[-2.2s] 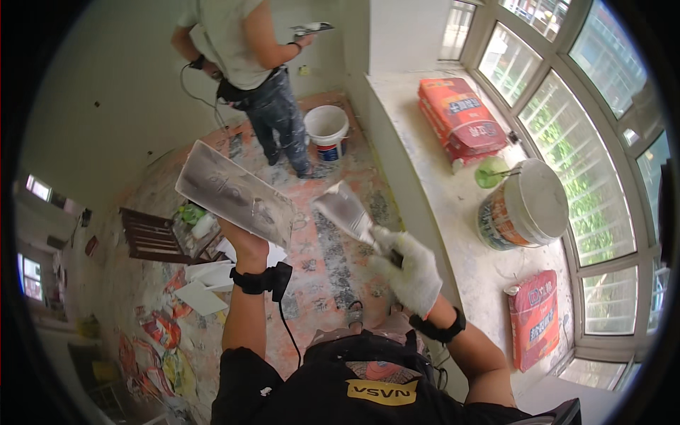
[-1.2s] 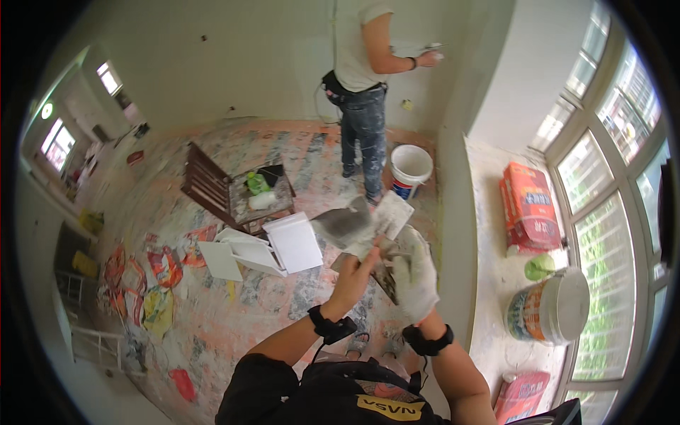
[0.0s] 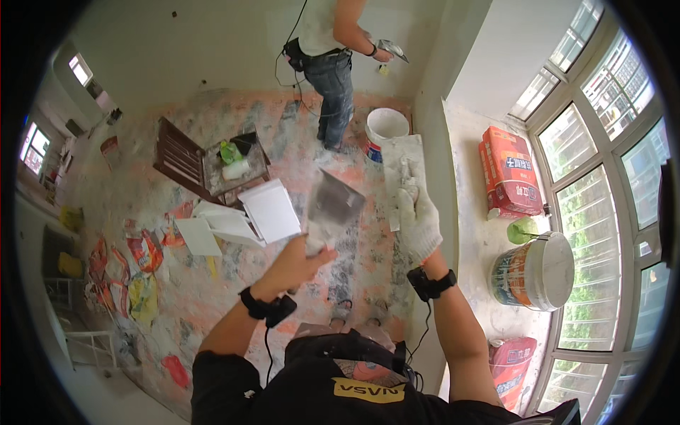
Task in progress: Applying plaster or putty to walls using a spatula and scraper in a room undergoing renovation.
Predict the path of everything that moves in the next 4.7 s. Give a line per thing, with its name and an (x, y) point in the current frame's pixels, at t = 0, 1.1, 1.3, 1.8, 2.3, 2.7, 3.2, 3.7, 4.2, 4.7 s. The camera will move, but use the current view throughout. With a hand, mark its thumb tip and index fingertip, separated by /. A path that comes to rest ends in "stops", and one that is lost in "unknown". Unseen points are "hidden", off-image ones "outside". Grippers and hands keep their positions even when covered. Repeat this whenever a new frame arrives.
rectangular steel plastering trowel: (405, 181) (382, 207) (426, 196) (393, 250) (392, 227) (396, 232) (376, 257) (293, 317) (318, 334) (273, 290)
wide putty knife with wooden handle: (329, 212) (361, 228) (364, 231) (361, 271) (319, 231) (318, 234) (317, 282) (262, 259) (231, 295) (229, 295)
left hand: (336, 257)/(330, 245) (354, 251)/(344, 240) (349, 257)/(338, 244) (344, 292)/(330, 289) (314, 266)/(311, 265) (314, 269)/(305, 269) (306, 312)/(293, 303) (272, 302)/(262, 300) (245, 340)/(246, 343) (244, 326)/(233, 317)
right hand: (396, 194)/(400, 190) (366, 232)/(379, 231) (422, 197)/(422, 203) (414, 227)/(412, 252) (395, 246)/(398, 247) (390, 264)/(399, 258) (379, 283)/(374, 279) (315, 330)/(311, 321) (305, 290)/(303, 312) (291, 306)/(294, 294)

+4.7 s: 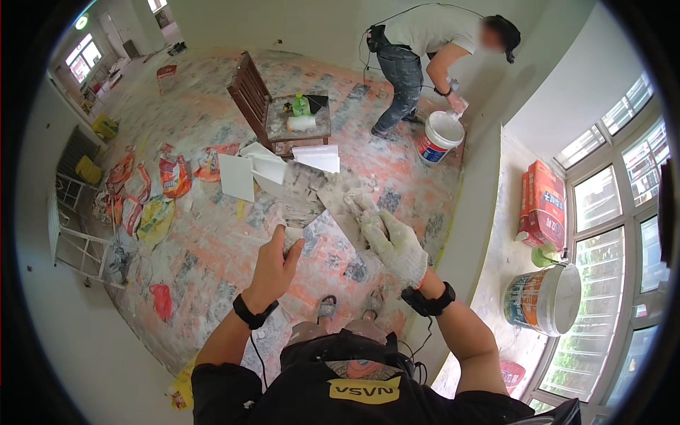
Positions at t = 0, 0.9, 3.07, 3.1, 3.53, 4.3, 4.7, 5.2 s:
rectangular steel plastering trowel: (353, 210) (349, 190) (385, 211) (402, 217) (436, 250) (479, 210) (511, 195) (540, 212)
wide putty knife with wooden handle: (297, 207) (314, 226) (360, 236) (372, 234) (440, 217) (484, 187) (522, 181) (551, 201)
left hand: (301, 242)/(290, 233) (291, 260)/(291, 245) (329, 252)/(328, 246) (336, 253)/(334, 247) (419, 251)/(412, 248) (472, 209)/(472, 204) (509, 197)/(509, 195) (541, 217)/(540, 212)
right hand: (368, 228)/(368, 223) (361, 209)/(361, 203) (386, 232)/(399, 215) (402, 232)/(413, 217) (454, 250)/(433, 251) (499, 241)/(483, 238) (527, 316)/(513, 314) (533, 351)/(523, 347)

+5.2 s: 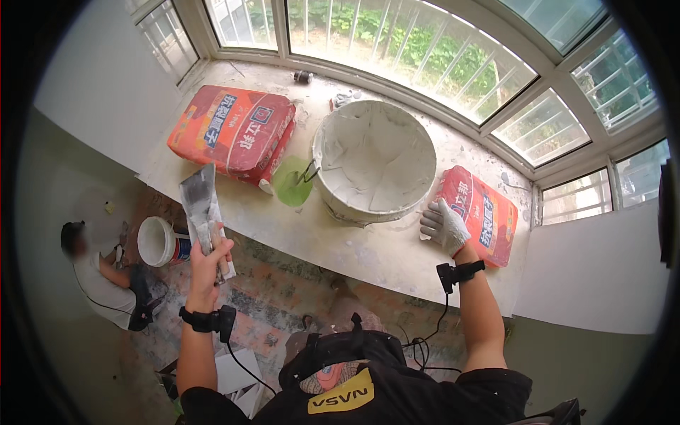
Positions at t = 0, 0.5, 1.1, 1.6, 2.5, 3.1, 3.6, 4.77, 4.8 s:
rectangular steel plastering trowel: (219, 236) (208, 216) (238, 207) (262, 207) (266, 199) (267, 201) (222, 250) (223, 370) (225, 372)
wide putty knife with wooden handle: (200, 207) (190, 185) (238, 181) (245, 190) (254, 181) (244, 172) (192, 213) (164, 353) (166, 357)
large bucket of putty: (373, 163) (373, 163) (373, 163) (373, 163) (373, 163) (373, 163) (373, 163) (360, 171) (359, 171)
green plastic holder with wire hooks: (293, 181) (293, 181) (293, 181) (293, 181) (293, 179) (283, 171) (227, 212) (187, 342) (189, 345)
left hand: (227, 243)/(220, 229) (214, 219)/(209, 212) (267, 199)/(255, 196) (277, 198)/(266, 202) (277, 182)/(275, 187) (262, 175)/(270, 178) (202, 224)/(221, 220) (173, 367)/(182, 351) (175, 371)/(184, 353)
right hand: (439, 199)/(427, 207) (402, 205)/(389, 206) (388, 225)/(378, 227) (362, 243)/(361, 246) (351, 205)/(351, 204) (348, 244)/(347, 239) (354, 249)/(359, 230) (363, 137)/(381, 145) (361, 138)/(380, 146)

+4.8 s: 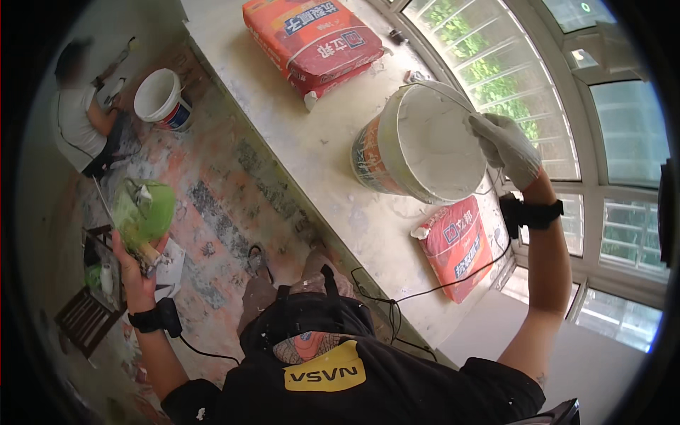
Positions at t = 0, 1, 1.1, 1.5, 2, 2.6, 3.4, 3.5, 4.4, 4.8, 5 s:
rectangular steel plastering trowel: (165, 261) (188, 379) (199, 405) outside outside outside hidden hidden hidden hidden hidden
wide putty knife with wooden handle: (109, 212) (153, 383) (174, 408) outside outside outside hidden hidden hidden hidden hidden
large bucket of putty: (422, 143) (286, 310) (258, 333) (197, 369) (168, 383) (132, 374) (93, 352) (88, 343) hidden hidden hidden
green plastic holder with wire hooks: (143, 210) (164, 371) (175, 398) outside outside outside hidden hidden hidden hidden hidden
left hand: (112, 234)/(130, 218) (165, 392)/(163, 368) (179, 413)/(175, 392) outside outside outside unknown
right hand: (471, 119)/(474, 136) (279, 344)/(304, 347) (241, 361)/(262, 360) (189, 375)/(195, 370) (160, 383)/(160, 381) (121, 375)/(121, 375) (81, 344)/(82, 348) (76, 335)/(77, 339) unknown

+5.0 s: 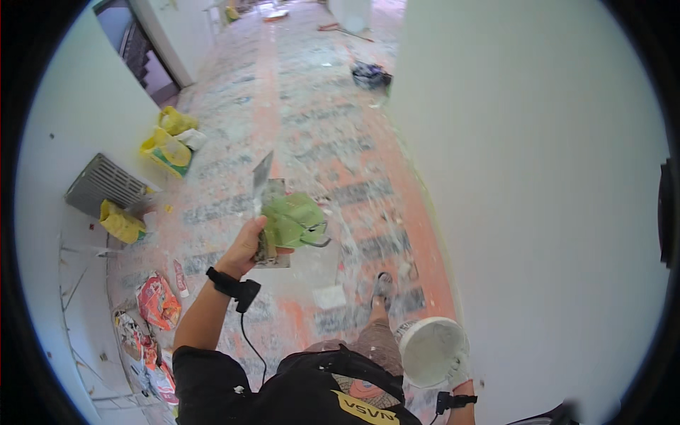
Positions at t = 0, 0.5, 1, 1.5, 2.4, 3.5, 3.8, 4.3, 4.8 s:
rectangular steel plastering trowel: (273, 223) (280, 99) (255, 53) (235, 29) (199, 28) (189, 38) (195, 35) (193, 25) (199, 19)
wide putty knife with wooden handle: (260, 189) (270, 80) (247, 44) (228, 25) (194, 28) (187, 39) (193, 36) (187, 28) (195, 21)
large bucket of putty: (430, 352) (434, 220) (390, 117) (336, 62) (271, 34) (205, 62) stops
green plastic holder with wire hooks: (294, 221) (294, 97) (266, 50) (242, 27) (205, 27) (195, 34) (201, 31) (198, 22) (203, 17)
left hand: (263, 212)/(284, 213) (274, 88)/(287, 99) (253, 45)/(262, 55) (232, 23)/(238, 32) (198, 24)/(202, 31) (190, 30)/(192, 40) (195, 27)/(199, 37) (194, 20)/(194, 28) (200, 16)/(201, 22)
right hand: (455, 349)/(456, 355) (457, 210)/(460, 212) (406, 99)/(408, 100) (346, 48)/(348, 46) (272, 26)/(274, 25) (202, 56)/(205, 59) (202, 53)/(202, 55) (206, 18)/(202, 22) (208, 9)/(205, 13)

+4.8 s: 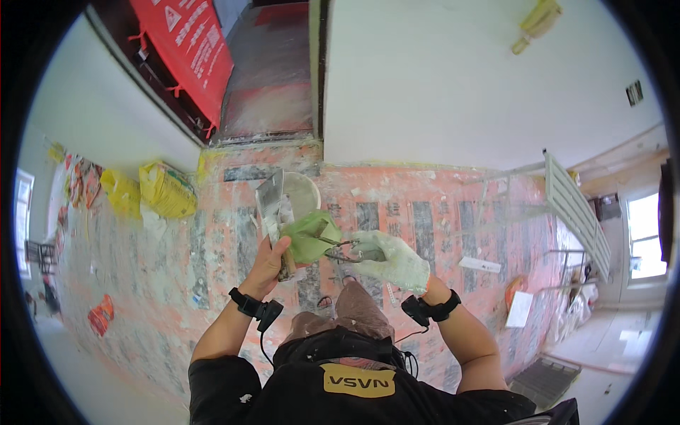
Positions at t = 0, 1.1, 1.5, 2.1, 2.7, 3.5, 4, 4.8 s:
rectangular steel plastering trowel: (283, 228) (247, 267) (242, 277) (243, 268) (252, 248) (252, 207) (280, 191) (272, 229)
wide putty knife with wooden handle: (270, 208) (238, 266) (232, 279) (232, 268) (241, 247) (245, 207) (278, 180) (260, 225)
green plastic holder with wire hooks: (312, 236) (264, 256) (257, 273) (258, 264) (264, 242) (271, 214) (299, 194) (313, 162)
left hand: (286, 236)/(294, 227) (253, 268)/(253, 269) (244, 280)/(249, 282) (244, 271)/(249, 272) (255, 246)/(257, 249) (258, 218)/(256, 217) (286, 193)/(284, 193) (275, 228)/(274, 235)
right hand: (357, 268)/(353, 240) (309, 226)/(313, 223) (265, 231)/(267, 228) (278, 248)/(277, 247) (326, 225)/(326, 227) (271, 188)/(267, 184) (303, 185)/(302, 183) (321, 156)/(323, 155)

